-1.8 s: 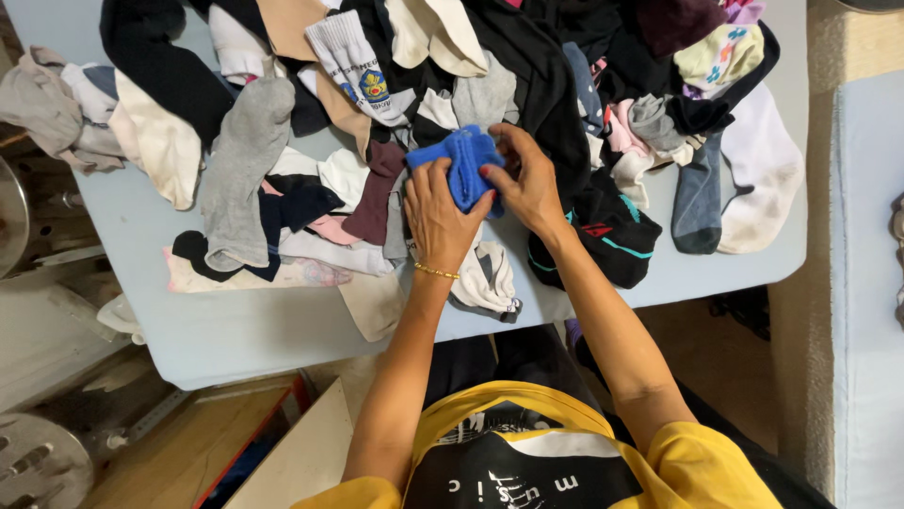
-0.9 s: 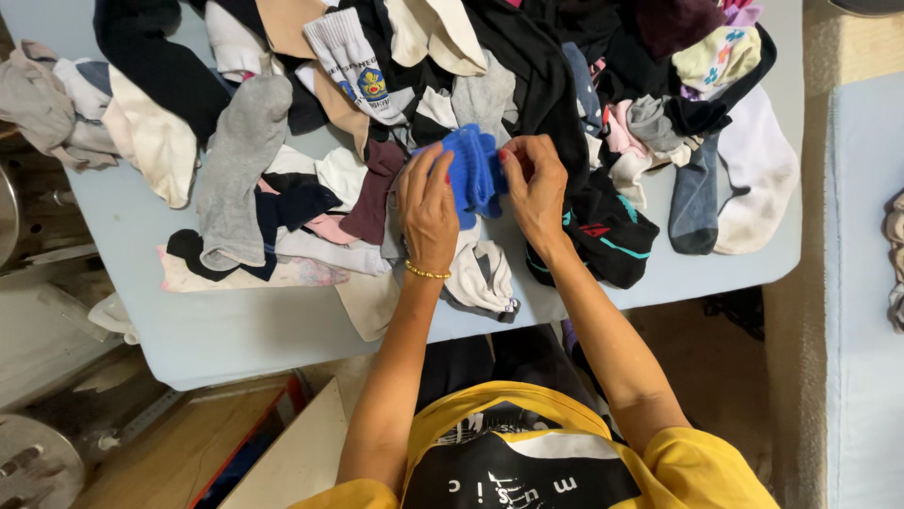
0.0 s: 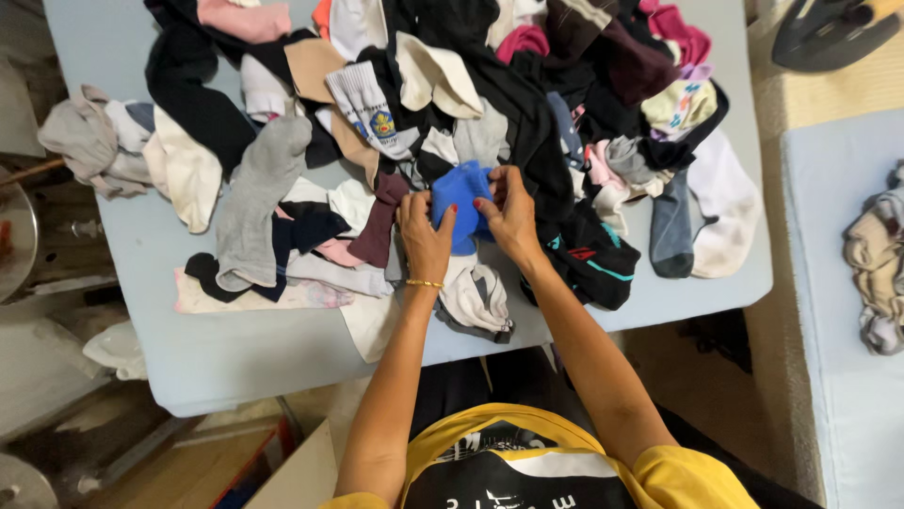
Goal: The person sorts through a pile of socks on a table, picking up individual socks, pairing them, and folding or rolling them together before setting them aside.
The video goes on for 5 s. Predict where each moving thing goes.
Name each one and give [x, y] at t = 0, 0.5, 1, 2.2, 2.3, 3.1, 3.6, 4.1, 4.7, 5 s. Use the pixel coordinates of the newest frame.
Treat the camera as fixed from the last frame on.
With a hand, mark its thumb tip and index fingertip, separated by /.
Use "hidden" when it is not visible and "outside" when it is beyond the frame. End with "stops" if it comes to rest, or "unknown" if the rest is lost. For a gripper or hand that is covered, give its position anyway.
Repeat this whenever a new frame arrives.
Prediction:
bright blue socks: [462, 199] [470, 210] [457, 213] [450, 218] [450, 225] [319, 197] [253, 279] stops
white socks with grey soles: [475, 298] [475, 298] [475, 298] [475, 298] [475, 298] [439, 258] [402, 214] [410, 188] [410, 204] [406, 207]
left hand: [452, 207]/[434, 200] [458, 195]/[433, 170] [445, 191]/[436, 175] [440, 202]/[426, 179] [438, 197]/[426, 178] [347, 204]/[323, 184] [368, 164]/[397, 132] [392, 148]/[402, 93] [417, 181]/[379, 119] [378, 153]/[390, 120]
right hand: [475, 201]/[490, 175] [477, 194]/[497, 159] [473, 198]/[492, 151] [468, 201]/[475, 171] [467, 194]/[474, 167] [465, 275]/[454, 230] [439, 234]/[409, 197] [417, 156]/[417, 121] [424, 132]/[415, 121] [434, 115]/[416, 121]

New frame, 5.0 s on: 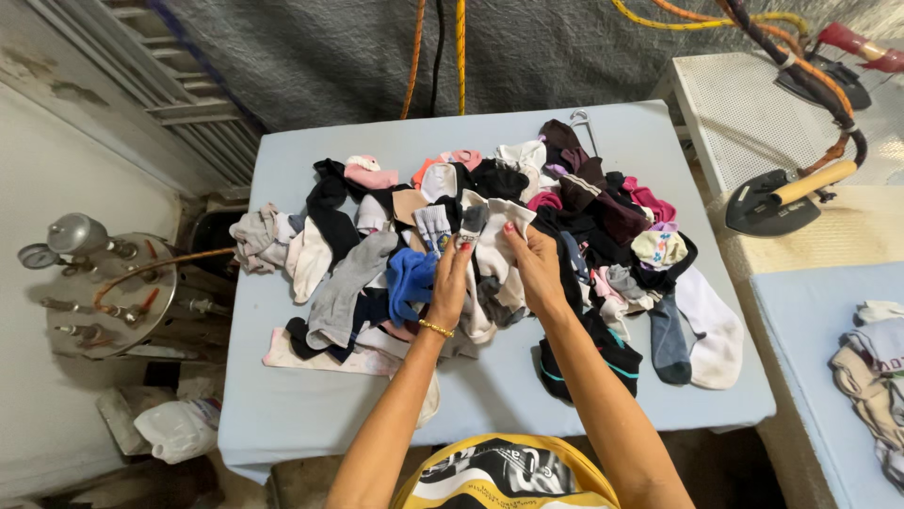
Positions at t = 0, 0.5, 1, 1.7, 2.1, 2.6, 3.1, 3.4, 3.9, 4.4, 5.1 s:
white socks with grey soles: [492, 262] [486, 257] [486, 232] [469, 242] [477, 245] [474, 247] [483, 247] [486, 244] [475, 232] [507, 243] [494, 234]
left hand: [470, 245]/[477, 232] [456, 246]/[471, 240] [477, 233]/[473, 213] [411, 213]/[441, 199] [468, 243]/[473, 233] [465, 249]/[472, 240] [458, 240]/[468, 230] [451, 239]/[460, 231] [455, 232]/[462, 221] [468, 274]/[465, 267] [423, 235]/[415, 229]
right hand: [507, 227]/[494, 232] [517, 229]/[506, 224] [476, 268]/[470, 223] [494, 245]/[493, 245] [501, 232]/[502, 226] [501, 237]/[500, 236] [509, 242]/[519, 219] [517, 238]/[514, 226] [526, 233]/[535, 205] [542, 217]/[545, 204] [552, 227]/[560, 211]

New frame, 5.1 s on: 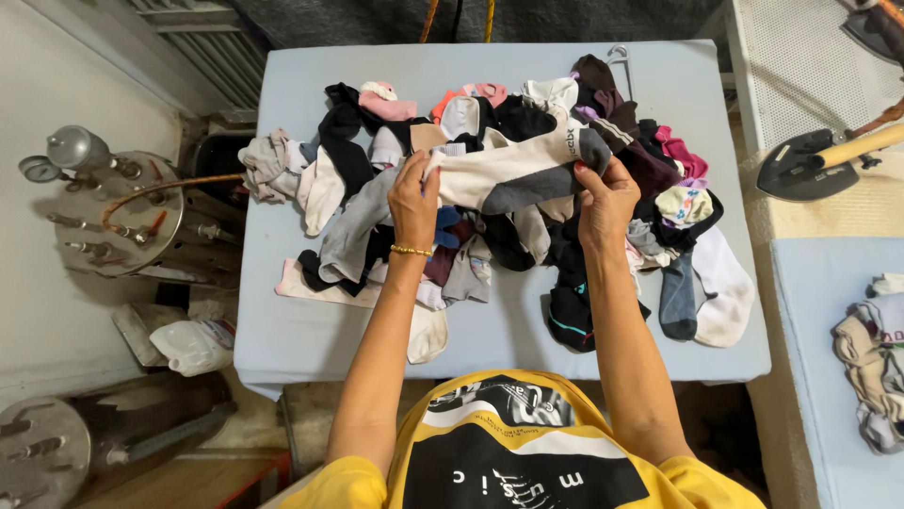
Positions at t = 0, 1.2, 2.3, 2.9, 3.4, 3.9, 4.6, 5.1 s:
white socks with grey soles: [514, 171] [492, 234] [469, 239] [497, 238] [519, 198] [527, 190] [561, 233] [616, 249]
left hand: [434, 167]/[426, 160] [479, 217]/[469, 188] [431, 258]/[417, 250] [499, 246]/[472, 200] [491, 166]/[508, 168] [470, 155]/[489, 148] [541, 167]/[550, 172] [616, 206]/[616, 198]
right hand: [578, 168]/[590, 149] [498, 222]/[491, 208] [514, 210]/[525, 182] [521, 216]/[524, 193] [541, 199]/[549, 199] [573, 214]/[571, 216] [581, 191]/[583, 183] [646, 219]/[641, 218]

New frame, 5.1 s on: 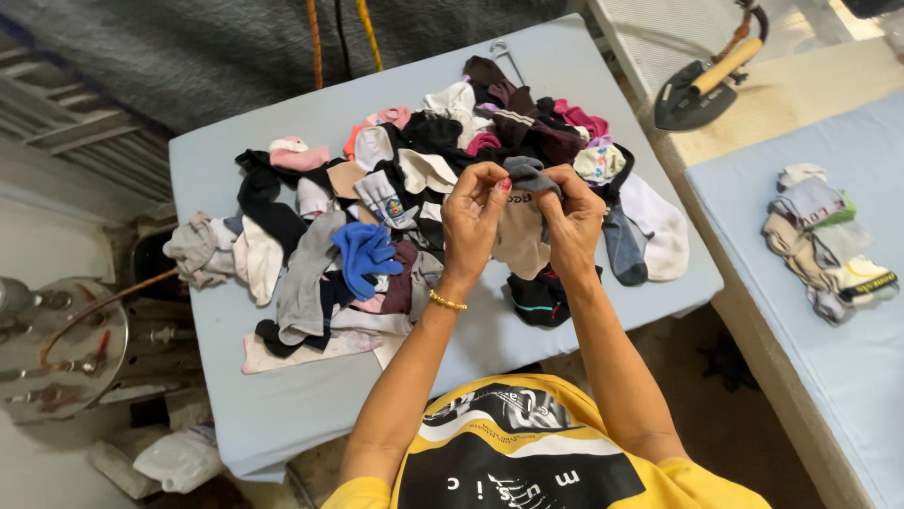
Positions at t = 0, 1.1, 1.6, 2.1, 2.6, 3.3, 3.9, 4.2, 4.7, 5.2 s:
white socks with grey soles: [523, 219] [591, 223] [615, 238] [588, 253] [594, 245] [610, 261] [608, 262] [610, 263] [602, 263] [601, 267]
left hand: [508, 182]/[507, 175] [597, 239]/[570, 194] [561, 254]/[548, 235] [546, 256]/[527, 250] [564, 252]/[555, 238] [566, 263]/[547, 261] [555, 261]/[542, 250] [583, 257]/[566, 245] [564, 247]/[553, 246] [557, 252]/[547, 249]
right hand: [537, 185]/[533, 186] [578, 223]/[587, 203] [682, 205]/[681, 196] [616, 257]/[625, 242] [615, 233]/[610, 230] [651, 235]/[659, 210] [652, 237]/[646, 220] [632, 246]/[626, 232] [614, 248]/[614, 241] [618, 248]/[619, 240]

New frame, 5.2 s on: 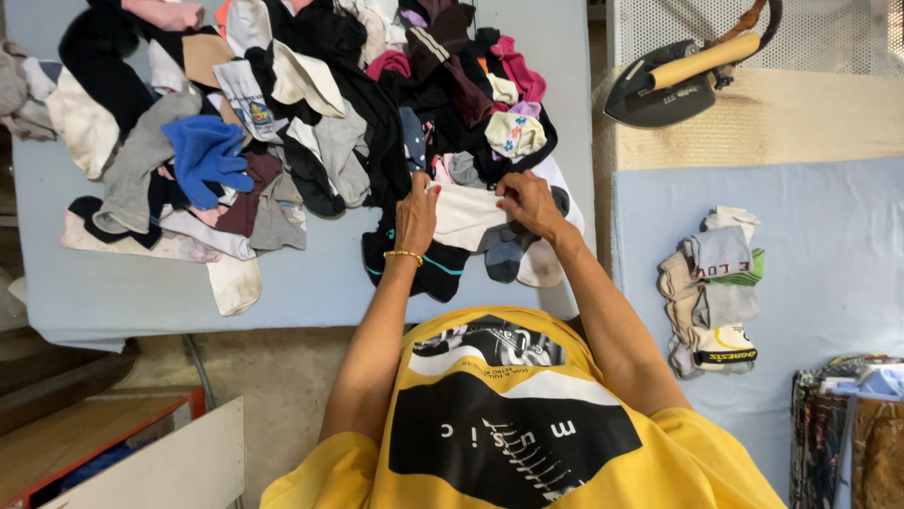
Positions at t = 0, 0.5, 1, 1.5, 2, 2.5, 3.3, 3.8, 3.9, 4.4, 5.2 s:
white socks with grey soles: [477, 218] [490, 213] [490, 172] [483, 201] [473, 202] [441, 203] [452, 199] [460, 199] [460, 199] [465, 197] [433, 224]
left hand: [436, 189]/[426, 182] [452, 209]/[441, 177] [428, 199]/[422, 193] [474, 217]/[479, 191] [437, 207]/[424, 181] [410, 205]/[401, 205] [430, 216]/[415, 186] [432, 212]/[410, 176] [431, 209]/[405, 171] [437, 224]/[408, 178] [429, 232]/[420, 203]
right hand: [503, 203]/[506, 195] [537, 213]/[536, 190] [558, 185]/[553, 179] [500, 224]/[497, 196] [512, 218]/[519, 190] [427, 189]/[431, 177] [432, 199]/[427, 174] [447, 203]/[438, 193] [445, 201]/[439, 194] [535, 213]/[518, 185] [452, 215]/[431, 186]

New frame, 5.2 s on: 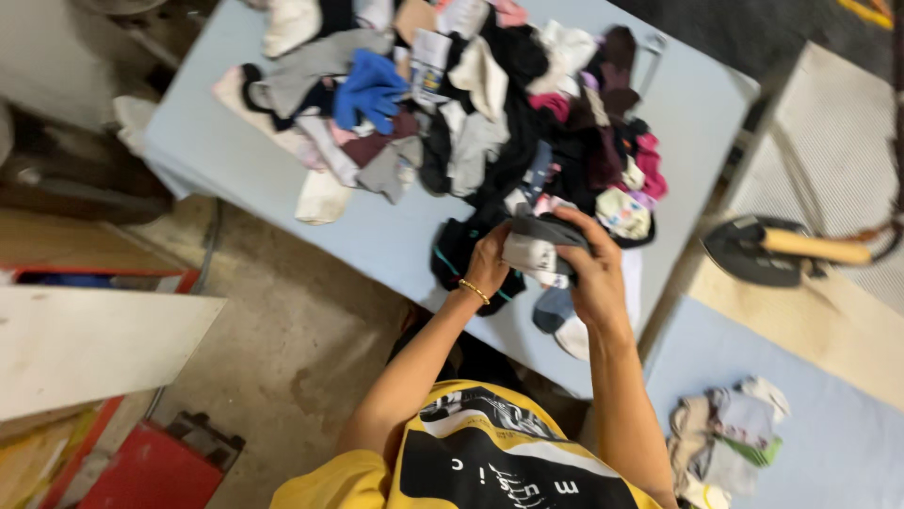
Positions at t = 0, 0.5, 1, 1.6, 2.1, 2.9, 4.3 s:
white socks with grey soles: [541, 247] [303, 186] [168, 138] outside outside outside outside
left hand: [503, 249]/[514, 221] [302, 214]/[290, 196] [118, 172]/[117, 165] outside outside outside [267, 97]/[266, 89]
right hand: [560, 250]/[559, 217] [307, 210]/[303, 156] [204, 90]/[209, 73] outside outside outside [334, 73]/[327, 67]

